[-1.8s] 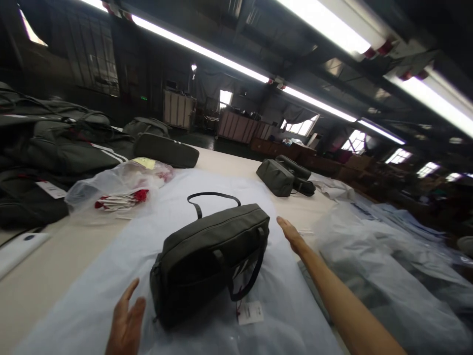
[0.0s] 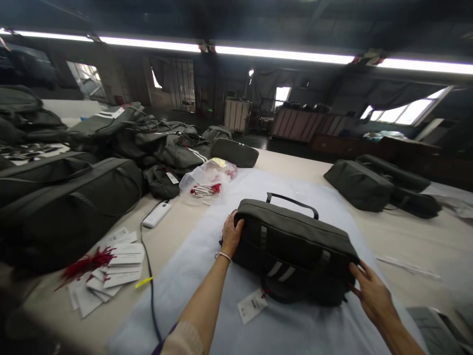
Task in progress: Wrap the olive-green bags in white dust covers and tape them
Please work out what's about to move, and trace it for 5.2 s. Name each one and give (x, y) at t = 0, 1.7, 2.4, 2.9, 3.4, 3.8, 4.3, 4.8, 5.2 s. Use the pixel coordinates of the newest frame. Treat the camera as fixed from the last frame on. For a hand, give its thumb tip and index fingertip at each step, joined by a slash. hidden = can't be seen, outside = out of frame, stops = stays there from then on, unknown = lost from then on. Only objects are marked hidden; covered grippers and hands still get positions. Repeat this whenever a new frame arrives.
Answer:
olive-green duffel bag with white stripes: (291, 254) (272, 245) (270, 229) (277, 219) (269, 233) (271, 236) (274, 239) (274, 235) (279, 238)
left hand: (241, 220)/(237, 211) (211, 232)/(209, 225) unknown
right hand: (349, 261)/(352, 256) (348, 300)/(347, 292) (322, 231)/(316, 225) unknown

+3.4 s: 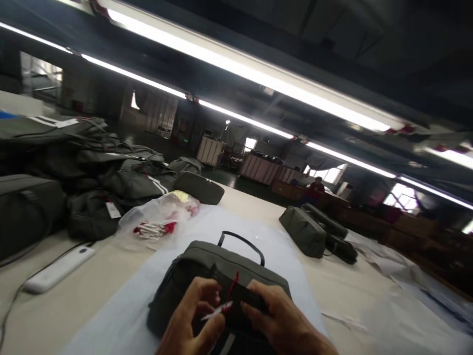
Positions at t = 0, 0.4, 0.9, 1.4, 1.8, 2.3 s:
olive-green duffel bag with white stripes: (220, 291) (221, 295) (225, 299) (226, 293) (231, 297) (221, 303)
right hand: (245, 310)/(250, 315) (239, 317)/(245, 314) (239, 315)/(240, 310) (268, 250)/(270, 245) (267, 247)/(268, 247) (262, 257)/(270, 238)

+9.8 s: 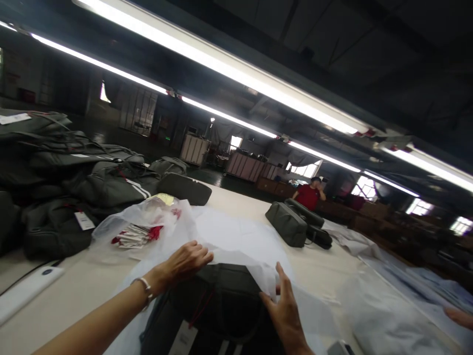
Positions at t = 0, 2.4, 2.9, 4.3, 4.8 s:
olive-green duffel bag with white stripes: (211, 316) (211, 316) (222, 328) (213, 330) (213, 330)
white dust cover: (225, 258) (213, 281) (227, 312) (237, 307) outside
left hand: (203, 258)/(207, 262) (172, 228)/(173, 221) (250, 328)/(266, 307) (246, 334)/(264, 306) (248, 329)/(262, 306)
right hand: (267, 288)/(279, 265) (273, 317)/(259, 300) (266, 347)/(258, 316) (318, 295)/(317, 301) outside

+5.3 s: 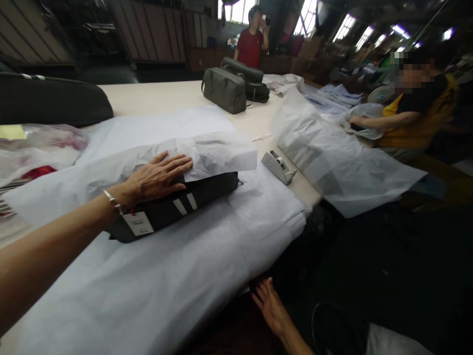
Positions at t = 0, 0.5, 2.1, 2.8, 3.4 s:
white dust cover: (177, 232) (183, 244) (150, 211) (158, 197) (140, 216)
right hand: (272, 280)/(259, 276) (271, 289)/(260, 281) (180, 140)/(189, 145) (183, 139)/(184, 138) (184, 139)/(183, 138)

